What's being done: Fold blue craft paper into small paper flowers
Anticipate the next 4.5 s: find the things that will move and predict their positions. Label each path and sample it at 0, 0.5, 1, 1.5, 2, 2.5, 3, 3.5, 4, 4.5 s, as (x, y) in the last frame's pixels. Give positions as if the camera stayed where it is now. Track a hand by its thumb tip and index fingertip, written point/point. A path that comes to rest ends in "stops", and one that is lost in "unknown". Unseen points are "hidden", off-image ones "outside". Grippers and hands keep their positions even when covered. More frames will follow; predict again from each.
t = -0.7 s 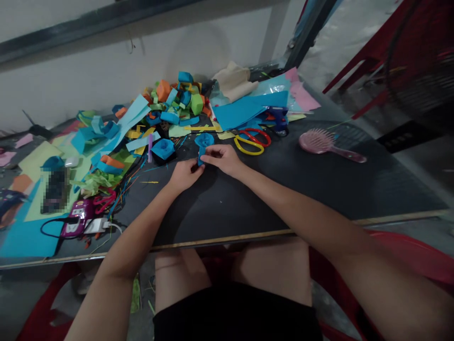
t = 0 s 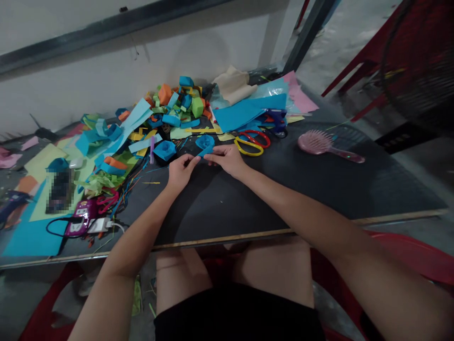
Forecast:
left hand: (199, 157)/(195, 165) (197, 158)/(196, 164) (196, 157)/(197, 163) (196, 158)/(195, 162) (197, 160)/(196, 157) stops

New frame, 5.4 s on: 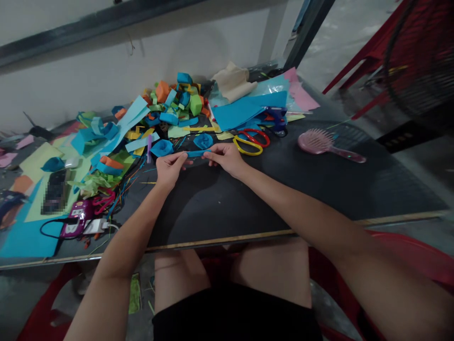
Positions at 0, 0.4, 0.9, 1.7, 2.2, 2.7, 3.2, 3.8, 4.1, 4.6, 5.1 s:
blue paper strip: (196, 153) (196, 152) (196, 153) (197, 154) (196, 151) (196, 153) (197, 158) (200, 164) (198, 165) (202, 158) (199, 157)
left hand: (188, 152)/(189, 153) (188, 153)/(188, 155) (188, 155)/(189, 155) (189, 155)/(190, 158) (187, 151)/(189, 151) (186, 153)/(189, 154) (190, 156)/(192, 158) (197, 161)/(198, 163) (197, 161)/(199, 163) (193, 155)/(193, 153) (189, 151)/(190, 152)
right hand: (201, 154)/(205, 158) (201, 153)/(203, 157) (203, 152)/(204, 156) (203, 151)/(204, 155) (203, 151)/(205, 153) (203, 153)/(207, 156) (200, 157)/(202, 160) (200, 163)/(203, 168) (199, 164)/(199, 169) (206, 150)/(201, 162) (205, 152)/(200, 159)

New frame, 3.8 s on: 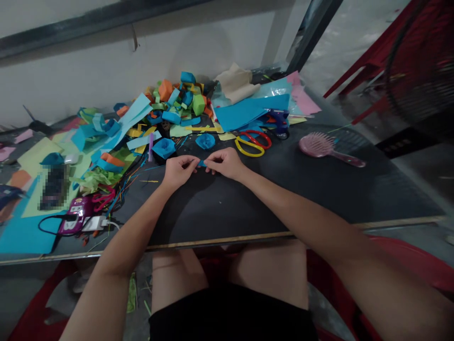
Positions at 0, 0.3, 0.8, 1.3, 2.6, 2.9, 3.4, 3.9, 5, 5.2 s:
left hand: (199, 160)/(199, 162) (198, 160)/(200, 162) (195, 155)/(195, 152) (191, 150)/(192, 151) (197, 155)/(197, 155) (200, 159)/(200, 158) (203, 164)/(203, 156) (201, 159)/(202, 159) stops
right hand: (202, 162)/(204, 168) (201, 164)/(201, 169) (208, 149)/(203, 161) (207, 152)/(202, 158) (201, 161)/(201, 163) (202, 166)/(202, 165) (202, 163)/(203, 161) (201, 162)/(203, 160) (203, 160)/(201, 156) (203, 160)/(201, 157)

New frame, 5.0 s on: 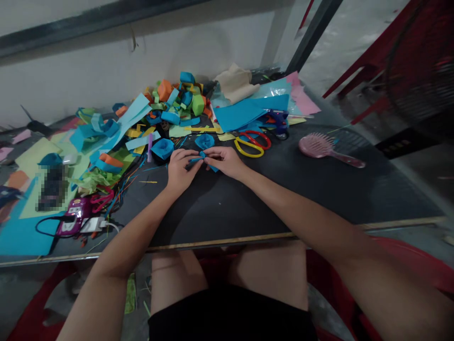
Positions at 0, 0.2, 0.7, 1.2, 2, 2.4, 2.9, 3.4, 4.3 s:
left hand: (201, 160)/(202, 159) (200, 159)/(200, 161) (199, 159)/(196, 160) (200, 160)/(197, 154) (200, 161)/(199, 160) (200, 162)/(200, 161) (200, 162)/(199, 162) (197, 160)/(199, 159) (208, 168)/(207, 151)
right hand: (202, 161)/(200, 156) (202, 161)/(200, 158) (202, 162)/(199, 160) (202, 162)/(199, 162) (202, 164)/(199, 167) (204, 165)/(203, 172) (202, 166)/(203, 173) (202, 162)/(197, 162) (206, 159)/(198, 150)

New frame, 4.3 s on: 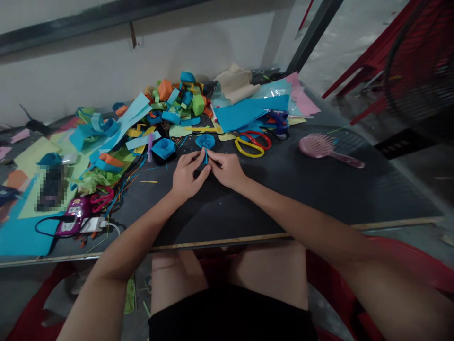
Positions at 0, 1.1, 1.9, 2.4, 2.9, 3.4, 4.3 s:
left hand: (209, 168)/(207, 151) (205, 162)/(204, 154) (198, 158)/(198, 158) (198, 157)/(196, 157) (199, 157)/(198, 156) stops
right hand: (207, 159)/(199, 150) (205, 161)/(196, 148) (201, 160)/(195, 154) (202, 160)/(196, 155) (201, 162)/(196, 158) (201, 162)/(196, 162) (202, 157)/(200, 165)

